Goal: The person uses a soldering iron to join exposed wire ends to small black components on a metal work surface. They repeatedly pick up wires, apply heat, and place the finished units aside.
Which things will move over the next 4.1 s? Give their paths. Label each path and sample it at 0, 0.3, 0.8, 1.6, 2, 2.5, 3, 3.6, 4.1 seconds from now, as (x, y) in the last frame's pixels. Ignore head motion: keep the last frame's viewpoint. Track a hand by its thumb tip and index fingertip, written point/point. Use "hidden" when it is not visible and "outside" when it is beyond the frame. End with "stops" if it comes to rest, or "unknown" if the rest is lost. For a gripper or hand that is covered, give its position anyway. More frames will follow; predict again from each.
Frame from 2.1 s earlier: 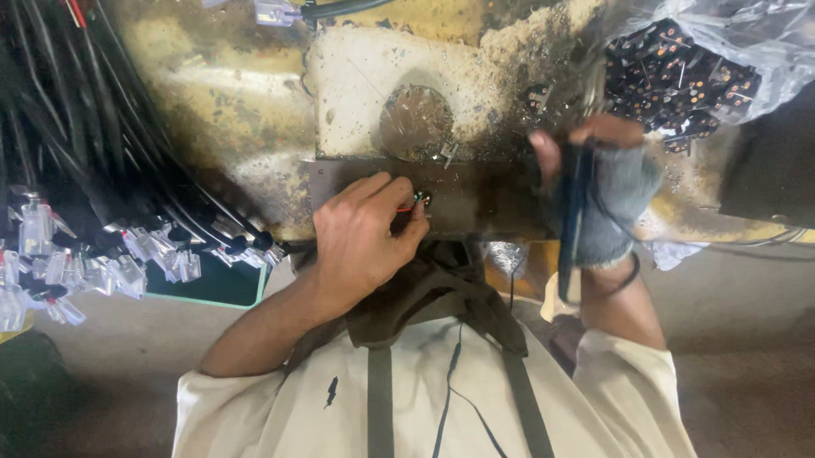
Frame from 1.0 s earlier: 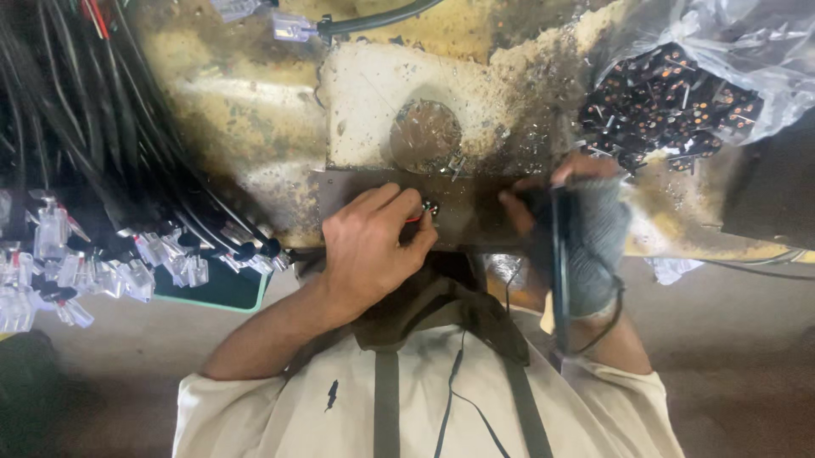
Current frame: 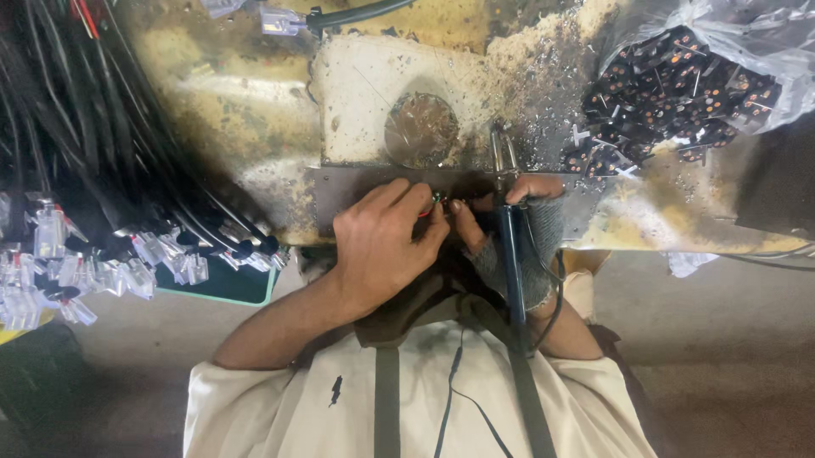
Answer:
soldering iron with dark blue handle: (509, 235) (509, 232) (505, 231) (496, 229) (535, 225) (521, 222) (515, 222) (503, 231) (513, 255)
black cable with red and green wires: (424, 212) (424, 213) (399, 220) hidden hidden hidden hidden hidden hidden
black cable with red and green wires: hidden hidden hidden (30, 189) (466, 219) (430, 214) (431, 224) (423, 213) (418, 219)
left hand: (437, 211)/(420, 213) (436, 210)/(420, 213) (404, 233)/(374, 200) (80, 169)/(52, 162) (438, 256)/(414, 253) (433, 218)/(426, 213) (427, 222)/(422, 213) (407, 223)/(418, 212) (433, 225)/(426, 221)
right hand: (462, 203)/(506, 193) (461, 201)/(510, 189) (459, 195)/(505, 191) (456, 192)/(501, 188) (489, 203)/(531, 194) (461, 209)/(507, 190) (456, 210)/(508, 184) (445, 215)/(454, 211) (452, 232)/(463, 224)

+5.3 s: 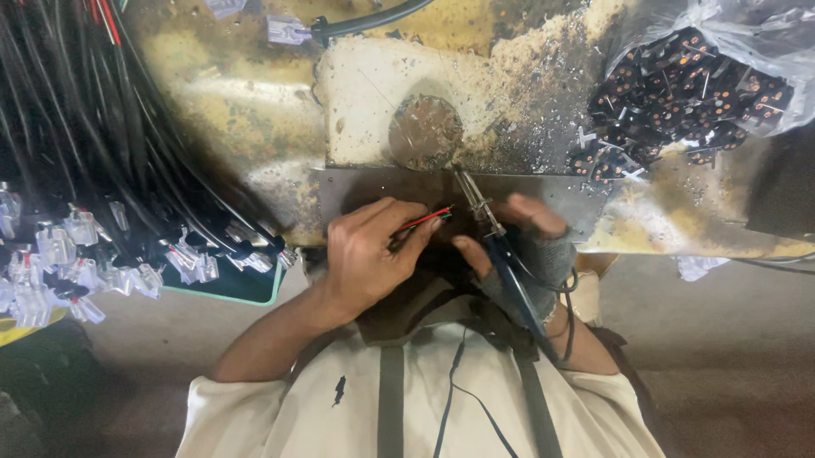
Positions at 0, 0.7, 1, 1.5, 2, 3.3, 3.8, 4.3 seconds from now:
soldering iron with dark blue handle: (503, 258) (524, 290) (516, 296) (524, 292) (501, 295) (518, 229) (514, 234) (500, 255)
black cable with red and green wires: (407, 228) (419, 219) (423, 218) (424, 217) (425, 217) (437, 212) (394, 218) (392, 223)
small round black component: (444, 214) (444, 214) (444, 214) (444, 214) (444, 214) (445, 220) (430, 226) (435, 226)
left hand: (433, 218)/(422, 210) (436, 219)/(426, 210) (439, 220)/(427, 209) (439, 219)/(428, 211) (439, 217)/(429, 211) (436, 217)/(429, 203) (417, 199)/(409, 202) (416, 201)/(403, 210)
right hand: (465, 245)/(493, 212) (495, 246)/(508, 244) (496, 251)/(502, 259) (499, 251)/(511, 257) (491, 263)/(494, 272) (462, 204)/(460, 200) (453, 208)/(459, 199) (441, 242)/(453, 219)

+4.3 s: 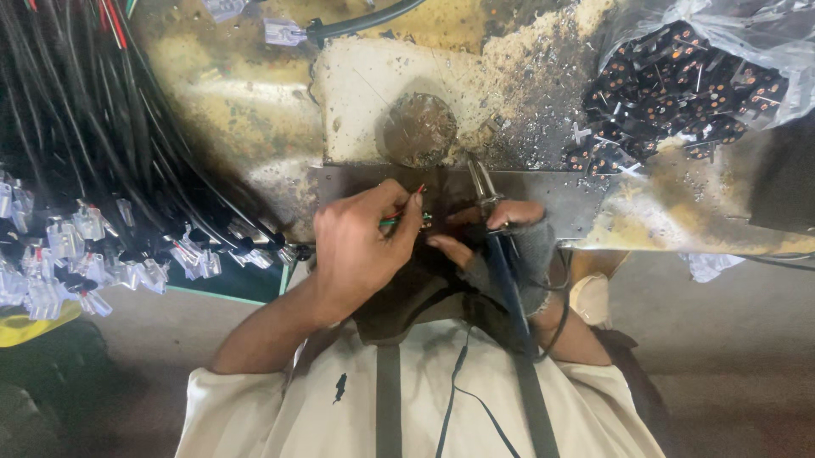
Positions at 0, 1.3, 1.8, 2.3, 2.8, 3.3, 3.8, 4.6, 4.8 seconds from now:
soldering iron with dark blue handle: (502, 254) (506, 296) (524, 290) (514, 296) (512, 296) (514, 281) (595, 243) (580, 230) (532, 251)
black cable with red and green wires: (392, 221) (416, 222) (420, 226) stops
left hand: (416, 200)/(403, 208) (432, 219)/(415, 222) (436, 223)/(423, 219) (434, 229)/(423, 225) (433, 225)/(423, 221) stops
right hand: (443, 241)/(455, 219) (476, 255)/(487, 260) (500, 252)/(507, 260) (497, 255)/(507, 265) (494, 254)/(508, 251) (482, 249)/(502, 236) (556, 191)/(589, 192) (537, 200)/(567, 169) (476, 212)/(531, 195)

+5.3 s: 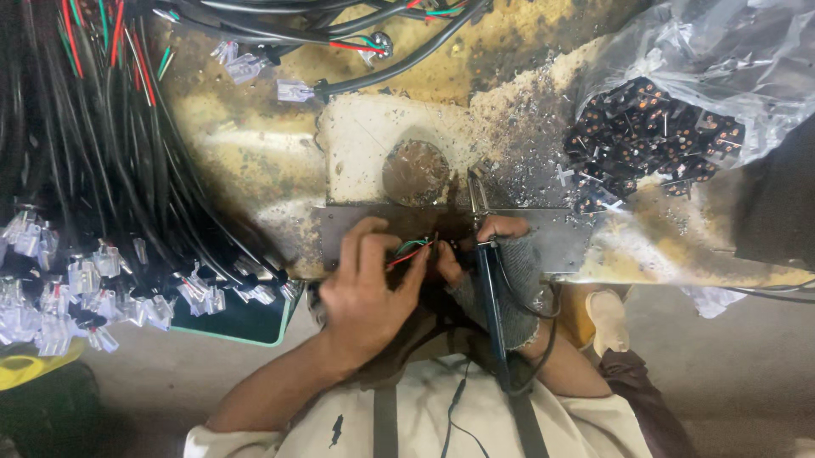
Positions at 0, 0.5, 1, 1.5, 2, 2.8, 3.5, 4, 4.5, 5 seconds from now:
soldering iron with dark blue handle: (490, 276) (492, 270) (485, 272) (518, 269) (518, 276) (519, 295) (522, 280) (500, 285) (498, 297) (524, 316)
black cable with red and green wires: hidden hidden (11, 156) (442, 260) (426, 254) (414, 255) (406, 262) (388, 218) (405, 260) (417, 252)
small round black component: hidden (437, 232) (448, 228) (450, 231) (450, 231) (450, 231) (450, 231) (444, 238) (447, 245) (447, 245)
left hand: (415, 257)/(391, 237) (276, 163)/(198, 100) (79, 239)/(59, 195) (438, 275)/(431, 268) (433, 256)/(428, 249) (434, 253)/(423, 261) (437, 257)/(425, 248) (402, 208)/(390, 215) (428, 250)/(418, 245) (436, 247)/(425, 240)
right hand: (445, 244)/(484, 236) (449, 236)/(488, 229) (447, 239)/(481, 236) (465, 245)/(481, 233) (459, 254)/(491, 234) (460, 282)/(458, 265) (461, 252)/(466, 251) (460, 261)/(494, 245) (453, 268)/(489, 239) (484, 281)/(499, 278)

